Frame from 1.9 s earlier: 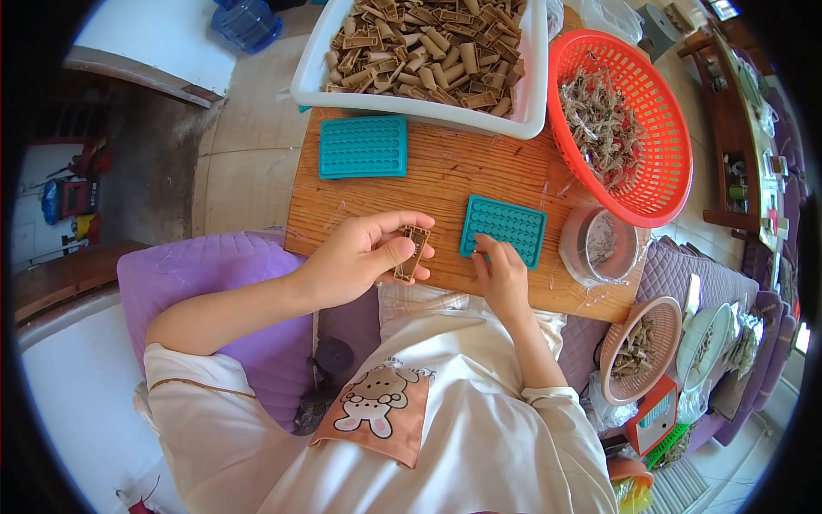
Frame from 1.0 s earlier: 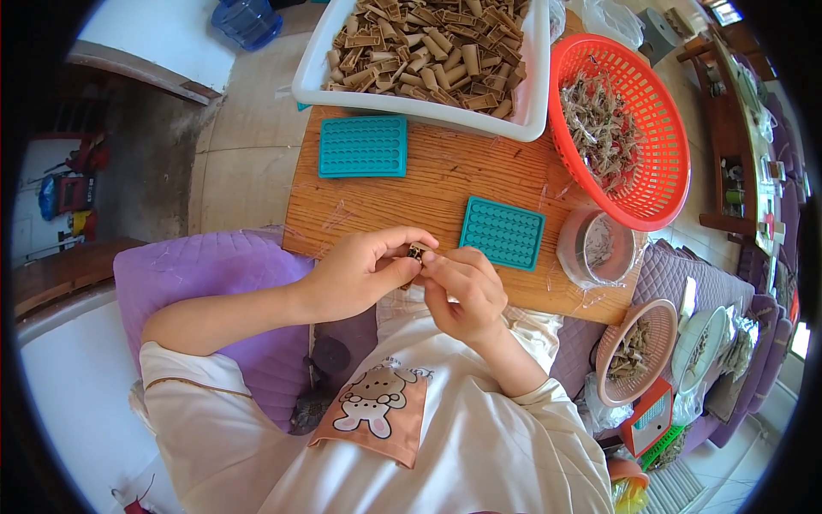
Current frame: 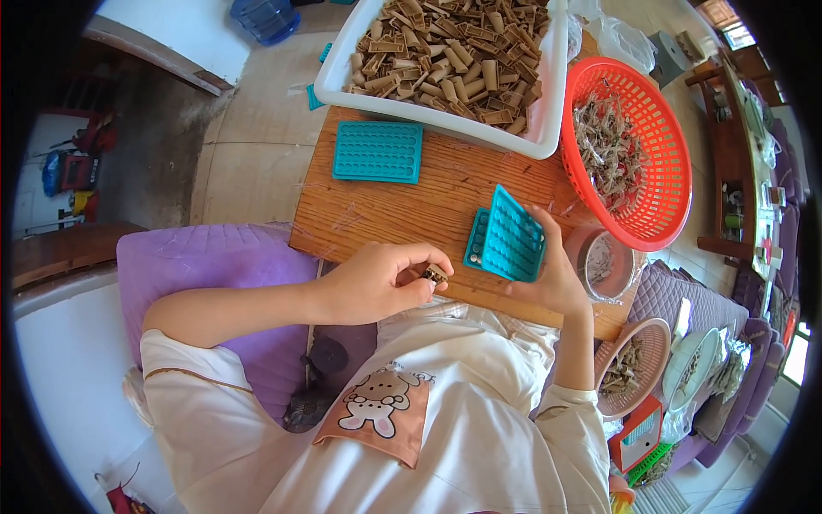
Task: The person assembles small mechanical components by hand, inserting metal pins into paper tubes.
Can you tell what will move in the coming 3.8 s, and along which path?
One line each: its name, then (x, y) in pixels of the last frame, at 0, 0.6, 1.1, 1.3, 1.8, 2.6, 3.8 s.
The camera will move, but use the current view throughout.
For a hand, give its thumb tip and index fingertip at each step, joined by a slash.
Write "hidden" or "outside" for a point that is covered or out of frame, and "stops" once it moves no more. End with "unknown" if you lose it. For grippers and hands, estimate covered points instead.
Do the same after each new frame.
brown half-tube shell: (433, 275) (429, 292) (431, 302) (429, 302) (433, 303) (434, 299) (427, 262)
empty teal plastic tray: (512, 236) (416, 195) (377, 166) (387, 154) (379, 145) stops
left hand: (427, 290)/(447, 275) (428, 303)/(450, 285) (429, 314)/(453, 297) (428, 314)/(452, 298) (427, 314)/(451, 298) (427, 311)/(451, 293) (427, 278)/(444, 270)
right hand: (506, 286)/(530, 210) (443, 196)/(425, 185) (394, 170)/(386, 166) (386, 170)/(381, 169) (355, 171)/(349, 177) (374, 187)/(360, 153) (522, 234)/(521, 221)

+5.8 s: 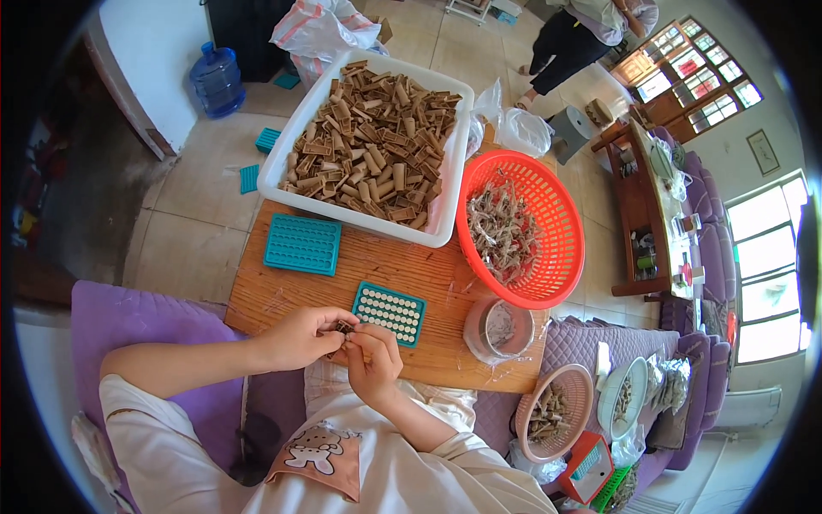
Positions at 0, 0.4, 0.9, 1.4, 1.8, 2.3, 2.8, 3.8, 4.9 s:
brown half-tube shell: (342, 328) (335, 328) (335, 345) (336, 349) (333, 347) (330, 348) (340, 341) (357, 304) (342, 308)
left hand: (343, 338)/(360, 327) (332, 340)/(348, 326) (344, 358)/(352, 351) (346, 352)/(357, 350) (347, 351)/(356, 348) (347, 350)/(356, 348) (352, 342)/(361, 336) (354, 319)/(366, 290) (341, 321)/(351, 299)
right hand: (351, 339)/(355, 336) (343, 340)/(347, 331) (340, 357)/(340, 326) (432, 321)/(434, 308) (422, 323)/(423, 312) (421, 320)/(421, 313) (421, 318)/(423, 315) (372, 308)/(376, 302) (348, 317)/(356, 310)

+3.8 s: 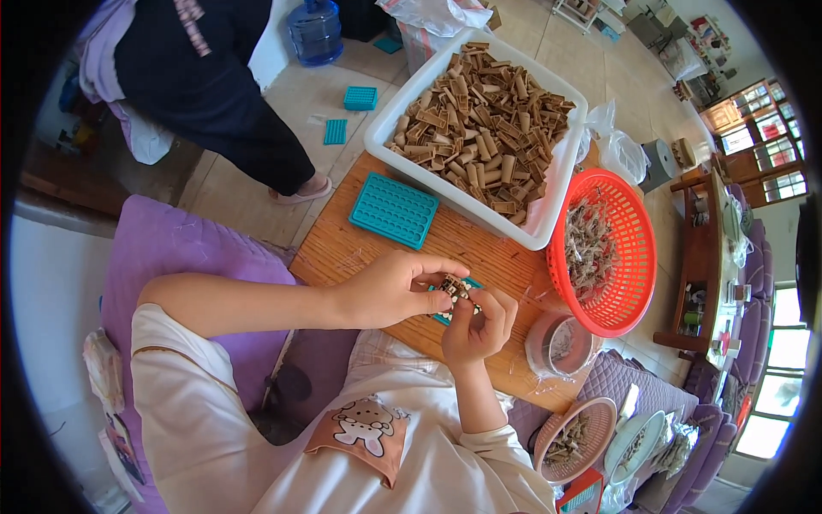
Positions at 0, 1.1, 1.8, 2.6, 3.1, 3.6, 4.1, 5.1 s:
brown half-tube shell: (453, 288) (432, 286) (417, 281) (425, 268) (430, 237) (456, 234) (461, 246) (431, 266)
brown half-tube shell: hidden hidden hidden hidden (559, 213) (496, 263) (465, 247) (437, 269)
left hand: (447, 302)/(465, 275) (429, 300)/(442, 279) (436, 264)/(443, 269) (441, 265)/(448, 253) (430, 220)/(448, 213) (451, 235)/(465, 207) (460, 262)/(472, 232) (449, 286)/(450, 266)
right hand: (465, 295)/(472, 291) (434, 297)/(445, 292) (484, 212)/(484, 202) (489, 180)/(492, 174) (555, 223)/(555, 209) (494, 278)/(503, 259) (455, 269)/(465, 251) (411, 286)/(411, 283)

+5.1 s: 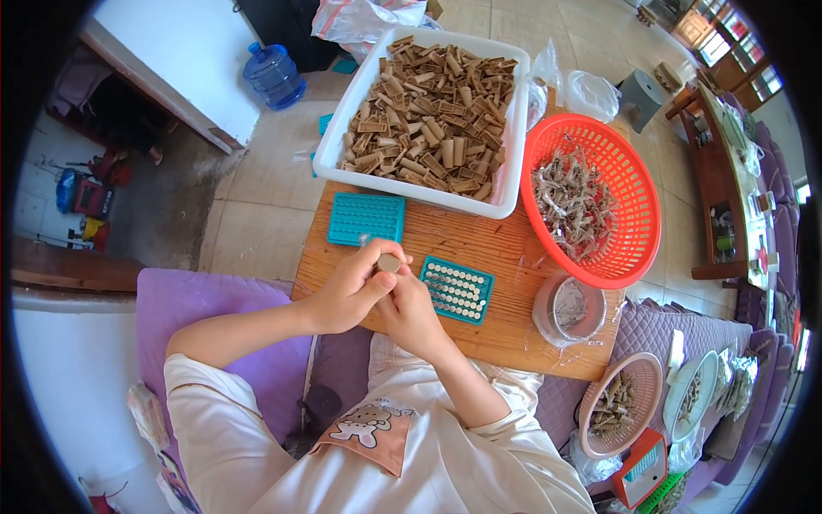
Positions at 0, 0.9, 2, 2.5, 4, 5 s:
brown half-tube shell: (385, 263) (363, 223) (390, 269) (398, 314) (401, 308) (395, 283)
brown half-tube shell: (392, 265) (368, 222) (396, 269) (404, 314) (405, 308) (400, 283)
small clear plastic pin: hidden hidden hidden (576, 317) (414, 303) hidden
left hand: (398, 278)/(402, 259) (353, 204)/(380, 213) (395, 283)/(405, 268) (395, 327)/(418, 316) (396, 292)/(421, 289) (401, 292)/(417, 280)
right hand: (376, 287)/(377, 283) (562, 278)/(561, 276) (566, 296)/(573, 297) (580, 301)/(579, 299) (419, 306)/(421, 303) (415, 290)/(415, 289)

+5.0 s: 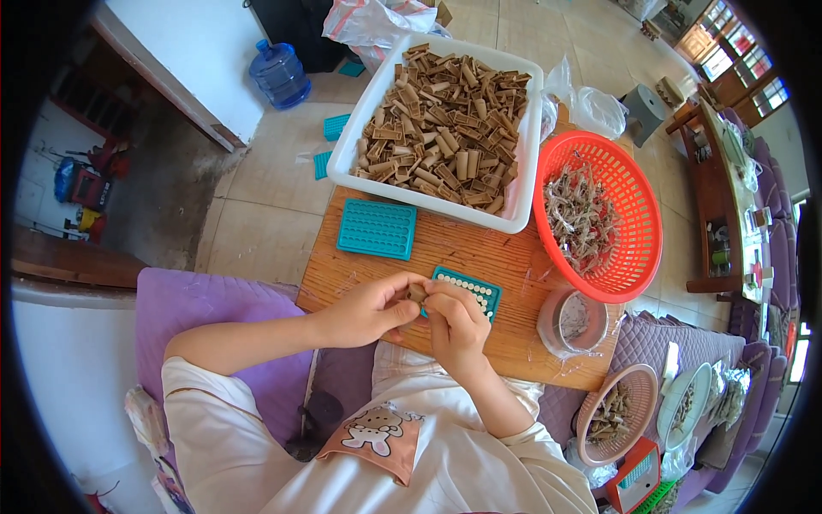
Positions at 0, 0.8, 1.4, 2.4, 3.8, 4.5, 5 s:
brown half-tube shell: (414, 294) (448, 311) (407, 329) hidden hidden hidden hidden
brown half-tube shell: (419, 294) (448, 307) (410, 327) hidden hidden hidden hidden
brown half-tube shell: hidden hidden hidden hidden (359, 212) (384, 244) (405, 293)
left hand: (420, 303)/(434, 292) (425, 359)/(421, 300) (426, 368)/(434, 307) (431, 384)/(437, 351) (379, 208)/(384, 196) (392, 251)/(394, 248) (423, 306)/(418, 300)
right hand: (433, 301)/(434, 301) (467, 322)/(449, 281) (392, 330)/(394, 314) (651, 398)/(651, 394) (369, 224)/(365, 217) (588, 166)/(591, 159) (580, 155)/(584, 154)

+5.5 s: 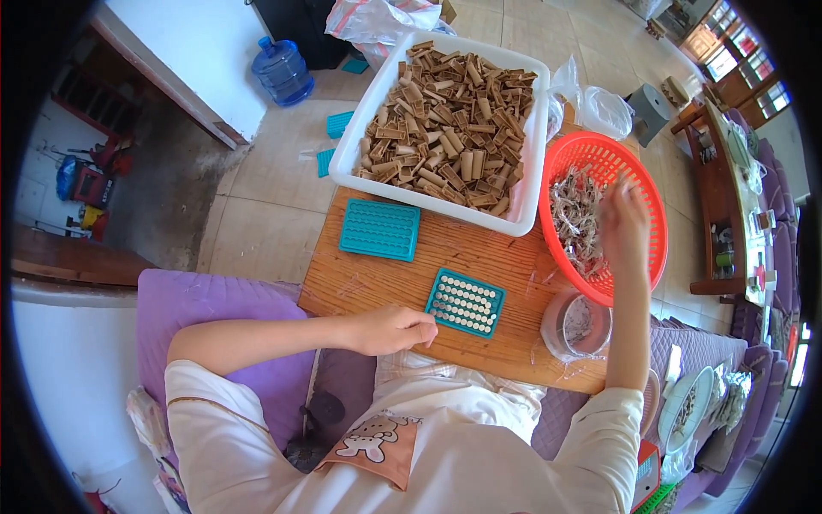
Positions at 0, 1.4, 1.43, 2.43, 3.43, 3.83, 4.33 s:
brown half-tube shell: hidden (392, 285) (392, 285) (415, 299) (425, 282) (418, 271) (407, 259)
small component with wire leads: hidden (428, 288) (428, 288) (442, 286) (433, 289) (421, 283) (410, 271)
left hand: (436, 333)/(422, 345) (425, 296)/(431, 275) (426, 296)/(431, 275) (422, 279)/(436, 280) (424, 297)/(436, 269) (417, 272)/(432, 246) (398, 243)/(415, 232)
right hand: (620, 185)/(619, 186) (442, 296)/(447, 283) (442, 296)/(448, 283) (447, 295)/(460, 280) (434, 297)/(441, 296) (428, 291)/(432, 283) (419, 284)/(435, 255)

